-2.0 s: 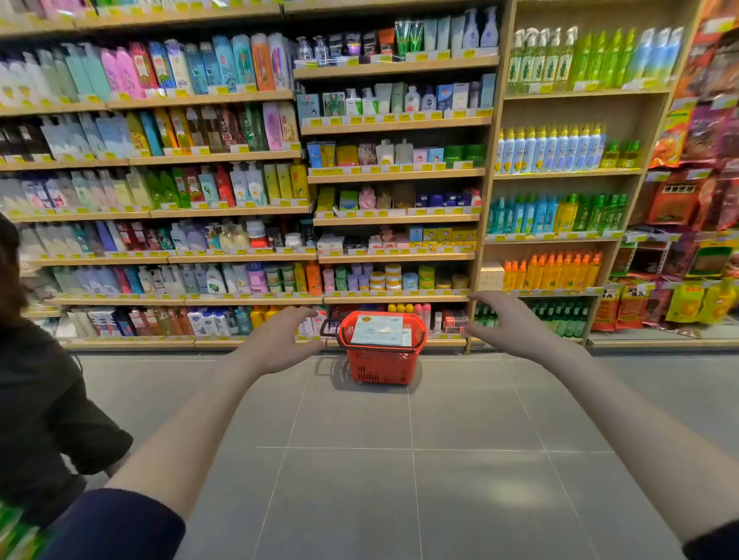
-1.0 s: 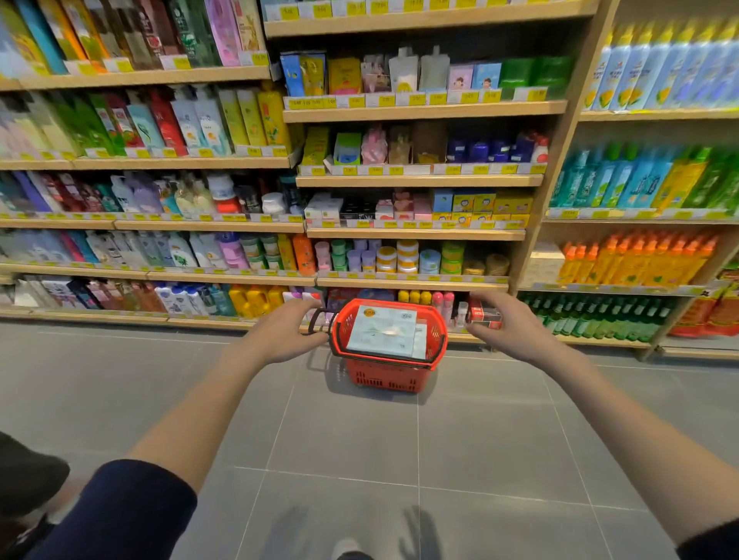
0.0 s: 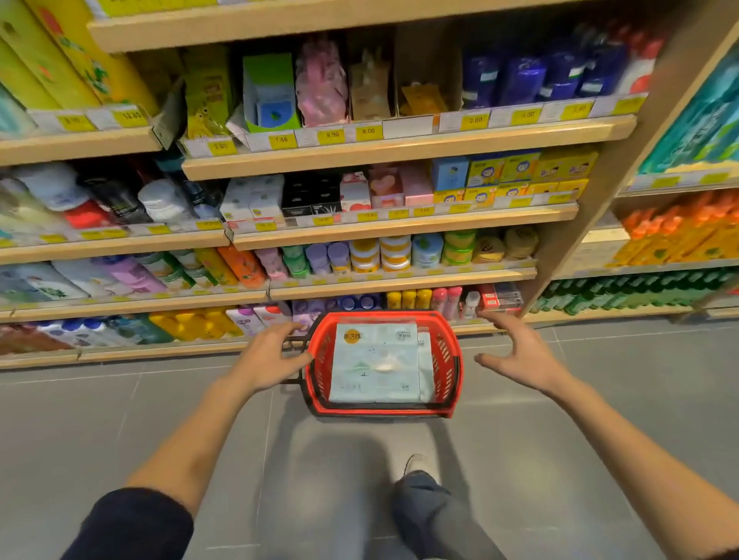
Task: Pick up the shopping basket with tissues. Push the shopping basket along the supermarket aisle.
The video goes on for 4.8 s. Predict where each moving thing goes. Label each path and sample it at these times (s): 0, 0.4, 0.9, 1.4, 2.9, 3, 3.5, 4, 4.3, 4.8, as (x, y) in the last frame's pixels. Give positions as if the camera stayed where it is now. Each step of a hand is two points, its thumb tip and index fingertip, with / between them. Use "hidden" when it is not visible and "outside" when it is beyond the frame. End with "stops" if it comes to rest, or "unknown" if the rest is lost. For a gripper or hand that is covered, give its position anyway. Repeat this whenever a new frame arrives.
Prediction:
red shopping basket: (382, 365) (382, 365) (382, 365) (379, 375) (274, 306) (233, 312) outside outside outside outside
light blue tissue pack: (375, 363) (375, 363) (375, 363) (375, 364) (242, 297) (192, 308) outside outside outside outside
light blue tissue pack: (426, 366) (426, 366) (426, 366) (426, 362) (361, 263) (317, 262) outside outside outside outside
left hand: (314, 356)/(301, 325) (329, 337)/(322, 318) (322, 361)/(312, 347) (321, 361)/(315, 342) (88, 340)/(65, 326) (14, 370)/outside outside outside outside outside
right hand: (477, 359)/(476, 314) (460, 333)/(463, 309) (445, 353)/(455, 337) (441, 358)/(451, 340) (385, 209)/(380, 189) (341, 205)/(334, 180) (58, 237)/(38, 196) outside outside outside

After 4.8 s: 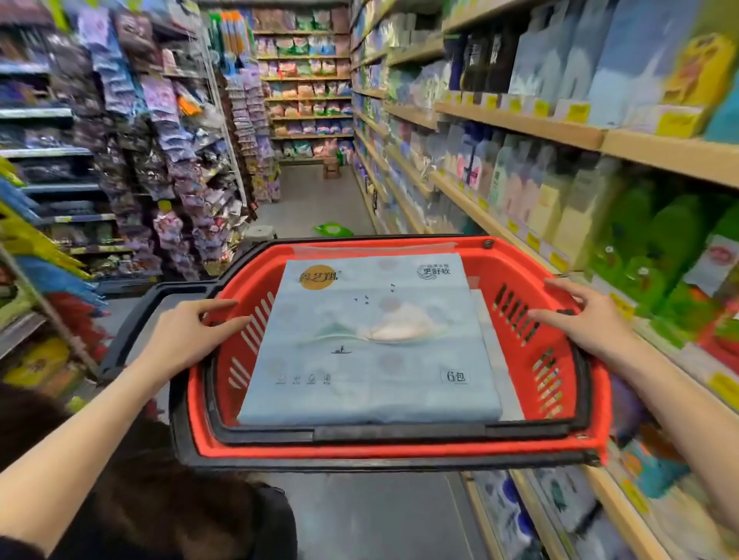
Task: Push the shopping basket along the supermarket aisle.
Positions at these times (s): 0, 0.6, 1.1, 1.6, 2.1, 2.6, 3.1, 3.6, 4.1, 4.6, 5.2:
red shopping basket: (393, 352) (363, 249) (318, 212) (294, 190) (286, 173) (281, 164) (310, 168) (333, 162) (340, 163) (346, 177) (357, 205)
light blue tissue pack: (372, 335) (350, 242) (310, 207) (287, 185) (280, 169) (277, 160) (308, 164) (333, 158) (341, 158) (347, 172) (358, 200)
light blue tissue pack: (498, 356) (416, 226) (355, 191) (320, 172) (305, 156) (294, 153) (321, 160) (339, 158) (338, 165) (344, 178) (359, 205)
left hand: (254, 314)/(241, 298) (281, 230)/(268, 224) (259, 196)/(248, 192) (245, 174)/(238, 172) (245, 161)/(239, 161) (250, 148)/(248, 147) (289, 152)/(289, 154) (322, 148)/(324, 149) (342, 148)/(348, 149) (352, 163)/(357, 165) (359, 193)/(365, 193)
right hand: (528, 314)/(537, 280) (432, 218)/(438, 204) (372, 191)/(377, 181) (337, 173)/(344, 168) (320, 157)/(326, 152) (313, 157)/(322, 153) (335, 163)/(347, 161) (353, 160)/(364, 158) (346, 166)/(356, 167) (349, 179)/(359, 180) (361, 208)/(372, 209)

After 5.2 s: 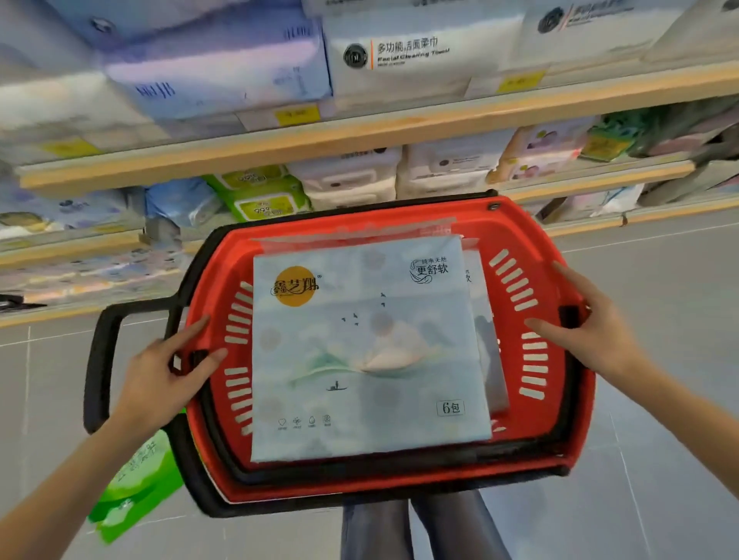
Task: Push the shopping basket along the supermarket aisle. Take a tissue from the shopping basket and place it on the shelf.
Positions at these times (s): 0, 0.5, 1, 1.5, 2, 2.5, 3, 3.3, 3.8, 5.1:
red shopping basket: (383, 354) (371, 329) (372, 315) (378, 321) stops
light blue tissue pack: (369, 349) (360, 324) (363, 311) (369, 319) (368, 319) (366, 318) (364, 317) (365, 316) (365, 298) hidden
light blue tissue pack: (488, 333) (433, 309) (424, 296) (430, 313) (430, 305) (429, 304) hidden hidden hidden hidden
left hand: (224, 353)/(209, 316) (273, 328)/(258, 306) (281, 317)/(269, 297) (285, 329)/(273, 304) (289, 331)/(275, 300) (323, 328)/(312, 301) (342, 331)/(314, 295) (342, 332)/(314, 294) (335, 319)/(297, 272) unknown
right hand: (527, 320)/(550, 261) (466, 292)/(474, 270) (450, 277)/(463, 263) (454, 291)/(467, 274) (450, 294)/(471, 271) (433, 313)/(441, 283) (397, 331)/(413, 290) (399, 332)/(414, 288) (410, 312)/(424, 260) unknown

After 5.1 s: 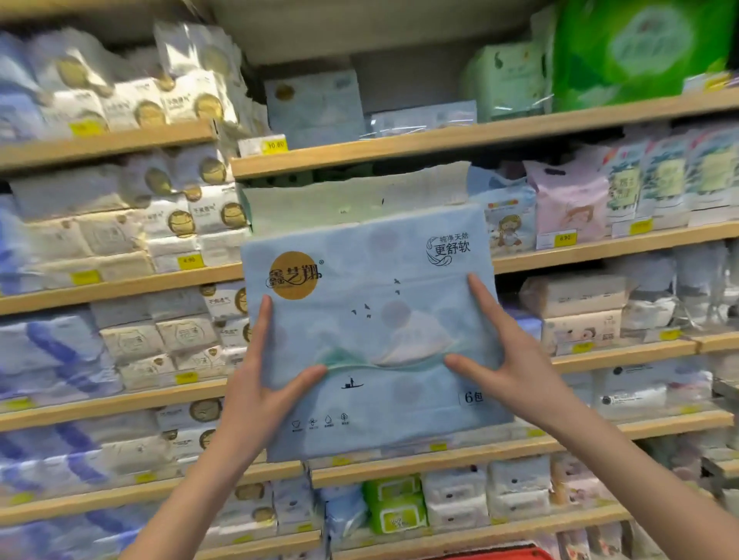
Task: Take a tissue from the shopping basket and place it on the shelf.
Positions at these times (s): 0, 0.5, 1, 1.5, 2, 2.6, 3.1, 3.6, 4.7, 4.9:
light blue tissue pack: (375, 331) (314, 215) (346, 132) (321, 41) (288, 33) (303, 90) (306, 95) (308, 101) (306, 98) (307, 95)
left hand: (329, 373)/(266, 286) (247, 273)/(154, 162) (298, 179)/(232, 92) (287, 84)/(221, 1) (266, 68)/(209, 5) (285, 115)/(242, 52) (288, 121)/(244, 58) (290, 126)/(250, 83) (278, 112)/(250, 82) (279, 108)/(257, 83)
right hand: (447, 360)/(468, 272) (406, 261)/(442, 143) (405, 171)/(432, 85) (370, 85)/(399, 8) (336, 66)/outside (344, 114)/(347, 48) (346, 120)/(349, 52) (346, 123)/(347, 60) (348, 111)/(355, 76) (357, 111)/(363, 86)

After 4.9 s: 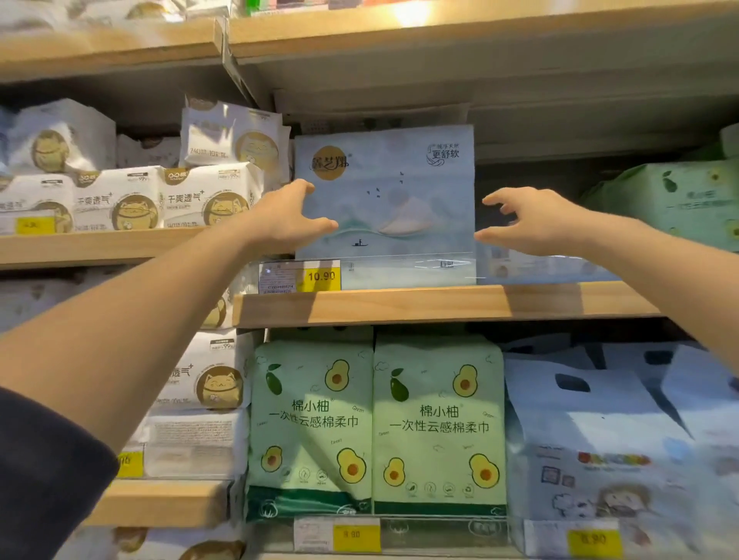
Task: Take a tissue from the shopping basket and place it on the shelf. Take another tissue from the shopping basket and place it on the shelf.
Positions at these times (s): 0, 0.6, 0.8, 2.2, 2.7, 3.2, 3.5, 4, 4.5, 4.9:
left hand: (338, 219)/(312, 183) (366, 282)/(337, 245) (389, 377)/(353, 313) unknown
right hand: (472, 233)/(481, 197) (652, 290)/(629, 237) outside/(701, 307) unknown

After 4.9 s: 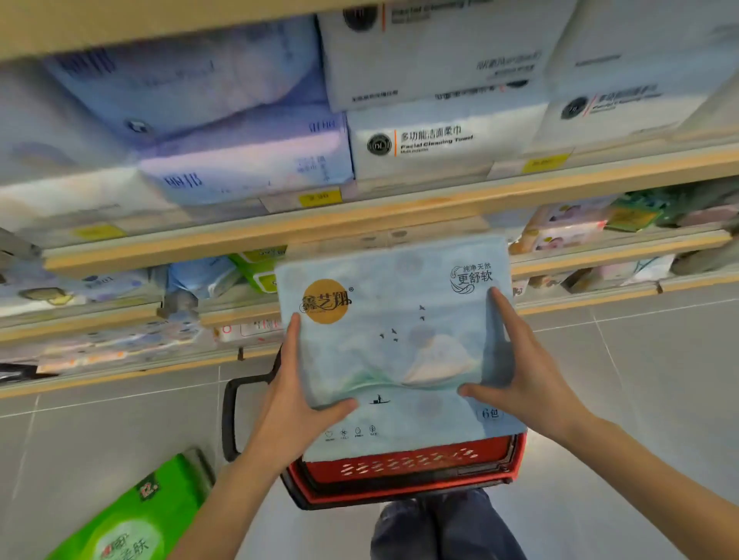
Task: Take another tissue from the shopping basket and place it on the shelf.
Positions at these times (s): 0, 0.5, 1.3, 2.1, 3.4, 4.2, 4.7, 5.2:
light blue tissue pack: (400, 349) (370, 220) hidden hidden hidden hidden hidden hidden

